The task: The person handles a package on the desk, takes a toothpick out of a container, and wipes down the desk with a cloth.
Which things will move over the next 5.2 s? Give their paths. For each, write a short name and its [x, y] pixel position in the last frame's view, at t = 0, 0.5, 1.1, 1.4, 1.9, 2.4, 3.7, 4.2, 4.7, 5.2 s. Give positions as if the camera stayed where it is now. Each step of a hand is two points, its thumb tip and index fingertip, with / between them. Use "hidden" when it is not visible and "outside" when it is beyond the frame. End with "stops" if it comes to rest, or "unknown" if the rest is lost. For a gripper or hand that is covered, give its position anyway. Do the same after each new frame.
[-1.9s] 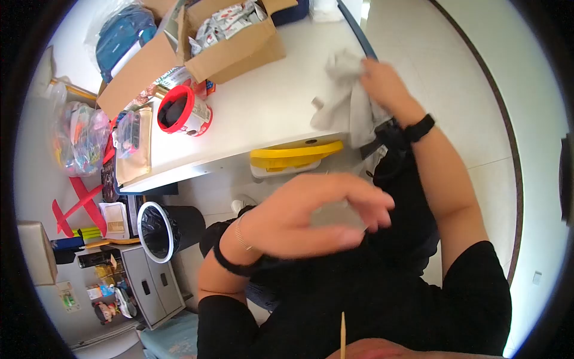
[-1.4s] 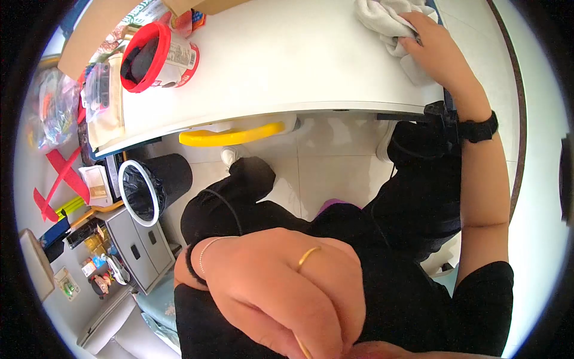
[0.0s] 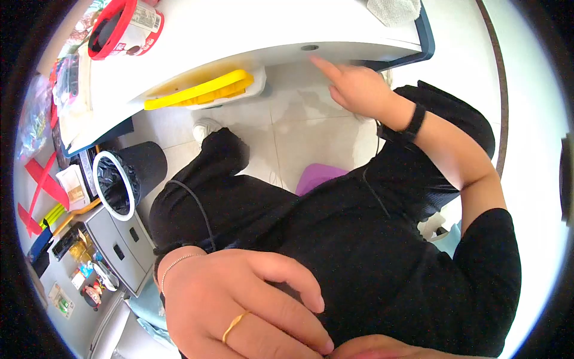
right hand: [336, 88]/[318, 63] [307, 83]/[311, 52] [306, 77]/[312, 54] [303, 77]/[310, 56] [313, 102]/[311, 68] [333, 98]/[338, 70] [321, 94]/[323, 68] [326, 102]/[326, 77] [332, 97]/[332, 79] [328, 63]/[323, 58]

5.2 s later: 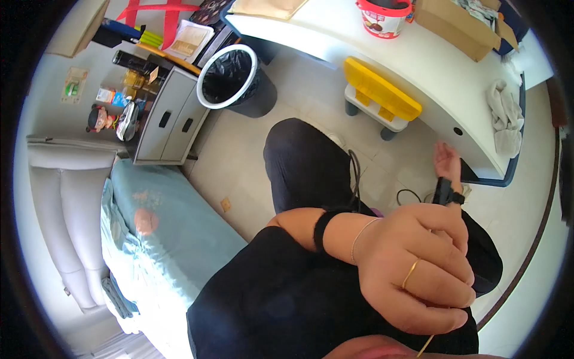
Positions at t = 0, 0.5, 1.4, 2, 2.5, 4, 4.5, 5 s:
light grey cloth: [505, 117] [505, 117] [496, 95] [454, 76] [480, 86] [474, 77] [467, 72] [499, 117]
wooden toothpick: [426, 345] hidden hidden [495, 240] [456, 54] [482, 231] stops
left hand: [448, 321]/[454, 315] [460, 352]/[471, 345] [541, 159]/[541, 153] [521, 131]/[526, 119] [470, 51]/[472, 54] [487, 109]/[496, 78] [465, 88]/[468, 67] [484, 134]/[497, 120]
right hand: [451, 147]/[448, 143] [485, 175]/[483, 159] [486, 107]/[493, 84] [461, 98]/[454, 71] [487, 92]/[489, 73] [474, 116]/[481, 88] [473, 93]/[477, 76] [500, 147]/[501, 132]

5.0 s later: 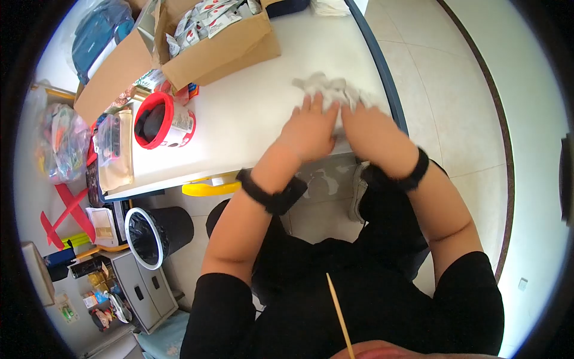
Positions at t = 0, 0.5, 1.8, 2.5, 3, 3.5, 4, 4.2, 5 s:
light grey cloth: [336, 95] [318, 83] [357, 129] [218, 152] [232, 138] [384, 107] [388, 92] [377, 70] [353, 29]
left hand: [330, 137]/[335, 102] [309, 115]/[306, 93] [339, 161]/[347, 142] [215, 183]/[206, 166] [235, 158]/[231, 157] [371, 132]/[377, 105] [377, 111]/[378, 87] [367, 81]/[369, 57] [347, 36]/[345, 21]
right hand: [357, 131]/[348, 111] [322, 104]/[320, 90] [365, 164]/[363, 140] [218, 177]/[215, 163] [242, 169]/[230, 146] [389, 134]/[388, 109] [384, 112]/[387, 90] [376, 83]/[377, 69] [355, 36]/[350, 17]

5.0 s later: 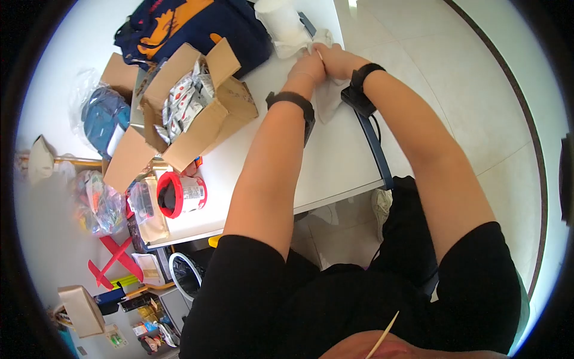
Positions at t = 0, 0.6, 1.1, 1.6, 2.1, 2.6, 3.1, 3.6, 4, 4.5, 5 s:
light grey cloth: [323, 58] [347, 105] [369, 148] [383, 169] [365, 141] [390, 159] [319, 211] [336, 211] [390, 218] [385, 197] [378, 193]
left hand: [321, 68]/[315, 51] [338, 131]/[341, 98] [355, 176]/[361, 144] [392, 179]/[391, 148] [387, 170]/[383, 156] [395, 196]/[395, 184] [328, 219]/[329, 209] [336, 216]/[323, 196] [359, 231]/[373, 220] outside/[416, 351] outside
right hand: [325, 68]/[314, 49] [353, 139]/[339, 103] [372, 184]/[387, 140] [394, 171]/[377, 146] [373, 174]/[368, 169] [387, 182]/[386, 173] [337, 219]/[334, 216] [340, 221]/[334, 212] [374, 240]/[385, 228] [371, 196]/[401, 174] [375, 193]/[400, 173]

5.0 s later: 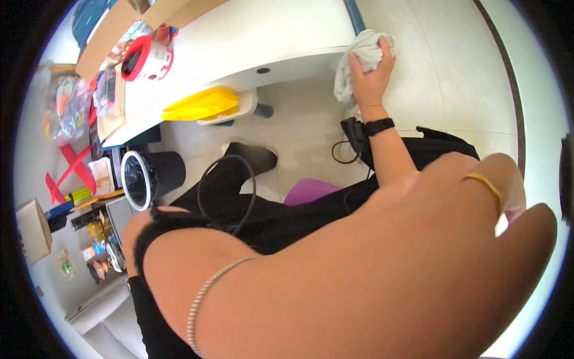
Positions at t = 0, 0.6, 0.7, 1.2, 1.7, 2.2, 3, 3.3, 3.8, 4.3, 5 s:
light grey cloth: [361, 59] [371, 58] [368, 58] [371, 61] [379, 53] [375, 55] [449, 102] [335, 61] [277, 52] [208, 41] [333, 36]
left hand: [439, 277]/[482, 231] [444, 309]/[494, 232] [433, 317]/[490, 235] outside/[504, 281] [361, 97]/[356, 76] [364, 82]/[356, 64] [394, 138]/[390, 102] [262, 74]/[238, 22] [279, 101]/[267, 61] [237, 65]/[217, 53] [330, 84]/[333, 58]
right hand: [358, 57]/[387, 44] [358, 55]/[391, 41] [355, 56]/[388, 41] [361, 54]/[393, 43] [379, 49]/[401, 40] [391, 51]/[391, 47] [481, 129]/[496, 98] [371, 85]/[412, 43] [287, 71]/[288, 40] [225, 50]/[219, 38] [341, 70]/[353, 51]

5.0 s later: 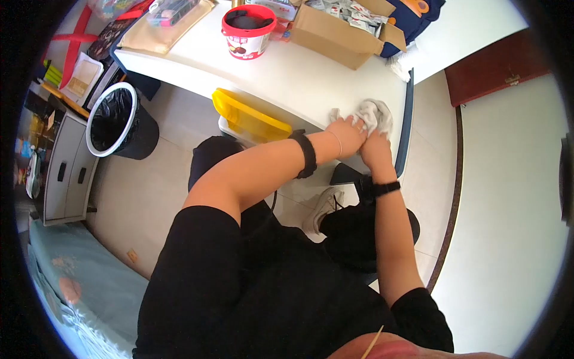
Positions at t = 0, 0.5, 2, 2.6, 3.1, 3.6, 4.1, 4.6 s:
light grey cloth: [370, 117] [304, 94] [375, 122] [370, 88] [364, 96] [351, 96] [337, 106] [336, 104]
left hand: [354, 145]/[363, 130] [282, 122]/[286, 111] [367, 128]/[370, 110] [364, 99]/[358, 73] [354, 95]/[355, 83] [324, 116]/[327, 110] [402, 154]/[389, 171] [407, 116]/[394, 129]
right hand: [359, 139]/[370, 131] [299, 120]/[310, 102] [376, 134]/[384, 114] [375, 82]/[369, 57] [372, 90]/[367, 65] [339, 102]/[355, 96] [343, 110]/[349, 92] [345, 113]/[350, 91]

